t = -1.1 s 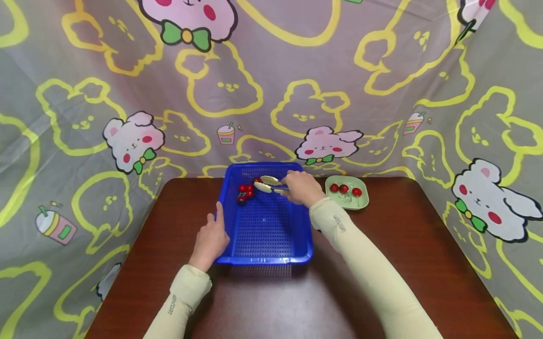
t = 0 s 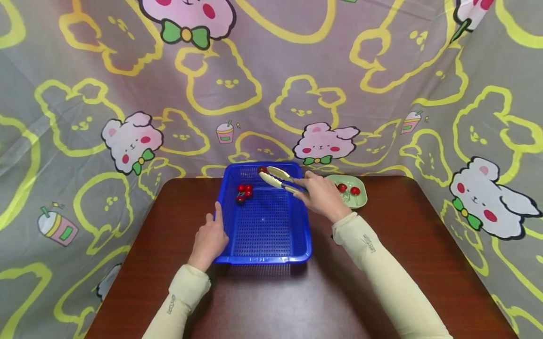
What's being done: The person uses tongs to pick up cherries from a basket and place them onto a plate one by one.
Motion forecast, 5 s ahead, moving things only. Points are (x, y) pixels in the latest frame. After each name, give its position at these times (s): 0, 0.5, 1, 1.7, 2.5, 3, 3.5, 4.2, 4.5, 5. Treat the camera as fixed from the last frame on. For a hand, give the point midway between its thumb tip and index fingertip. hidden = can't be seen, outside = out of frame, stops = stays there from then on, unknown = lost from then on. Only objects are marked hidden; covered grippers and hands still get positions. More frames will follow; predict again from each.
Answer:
tongs with cream tips: (288, 184) (297, 182) (311, 182) (327, 184) (344, 189) (350, 194) (352, 198) (352, 203) stops
red cherry: (262, 170) (271, 167) (285, 164) (302, 166) (320, 170) (328, 177) (330, 185) (330, 192) stops
right hand: (292, 187) (303, 186) (318, 187) (333, 191) (350, 196) (358, 200) (360, 206) (359, 209) stops

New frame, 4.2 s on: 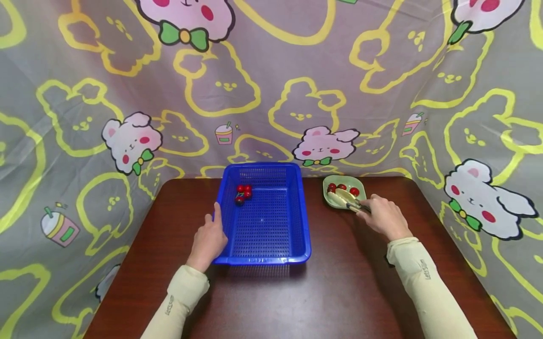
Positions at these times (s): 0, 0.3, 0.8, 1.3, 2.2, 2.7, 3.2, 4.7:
tongs with cream tips: (352, 203) (351, 203) (351, 203) (351, 195) (307, 192) (281, 198) (263, 202) (261, 200)
right hand: (359, 210) (358, 210) (358, 211) (358, 204) (315, 198) (285, 203) (266, 206) (264, 205)

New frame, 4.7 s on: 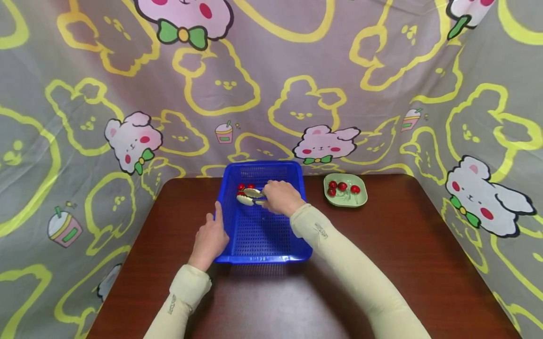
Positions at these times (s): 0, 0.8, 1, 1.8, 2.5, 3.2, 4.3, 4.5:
tongs with cream tips: (261, 199) (272, 196) (277, 197) (297, 191) (328, 187) (355, 189) (362, 201) (361, 201)
red cherry: (242, 193) (247, 187) (251, 185) (270, 174) (302, 167) (332, 169) (339, 187) (339, 188)
right hand: (264, 204) (279, 202) (283, 202) (305, 198) (337, 194) (363, 195) (368, 208) (367, 209)

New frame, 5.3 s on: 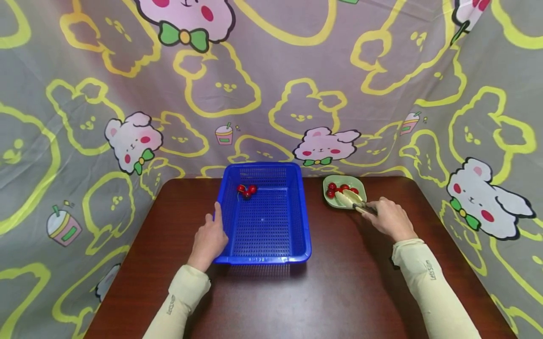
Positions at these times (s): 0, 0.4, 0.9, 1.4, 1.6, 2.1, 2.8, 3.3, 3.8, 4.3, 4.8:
tongs with cream tips: (359, 204) (359, 204) (359, 202) (356, 193) (348, 191) (312, 189) (275, 192) (264, 198) (263, 198) (264, 198) (269, 194)
right hand: (365, 213) (365, 212) (365, 210) (362, 199) (355, 197) (320, 196) (280, 195) (267, 202) (266, 205) (267, 204) (270, 198)

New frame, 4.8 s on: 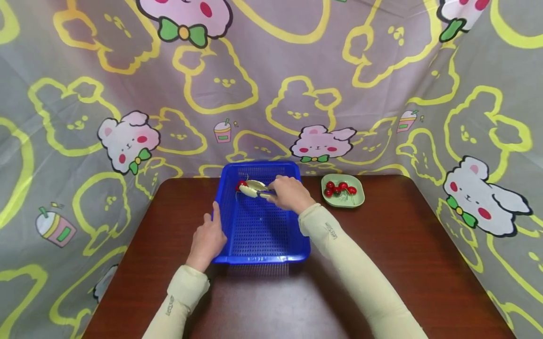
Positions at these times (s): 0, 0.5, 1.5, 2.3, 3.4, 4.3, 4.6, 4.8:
tongs with cream tips: (266, 192) (272, 188) (294, 188) (331, 186) (364, 199) stops
red cherry: (243, 184) (246, 176) (268, 170) (305, 166) (342, 180) (345, 189) stops
right hand: (267, 196) (274, 191) (301, 193) (340, 195) (372, 207) (371, 214) stops

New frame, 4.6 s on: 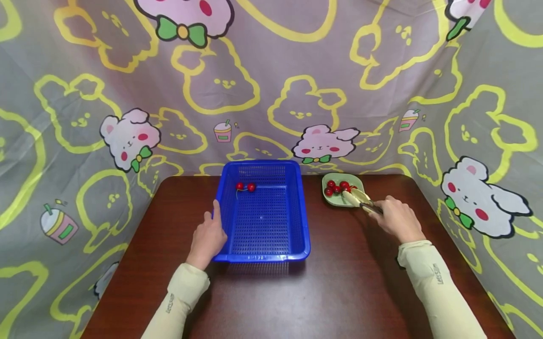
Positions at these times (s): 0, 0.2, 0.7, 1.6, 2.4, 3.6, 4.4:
tongs with cream tips: (365, 203) (365, 203) (365, 203) (357, 193) (305, 190) (269, 191) (268, 189)
right hand: (371, 213) (371, 213) (370, 213) (364, 200) (314, 197) (271, 194) (270, 194)

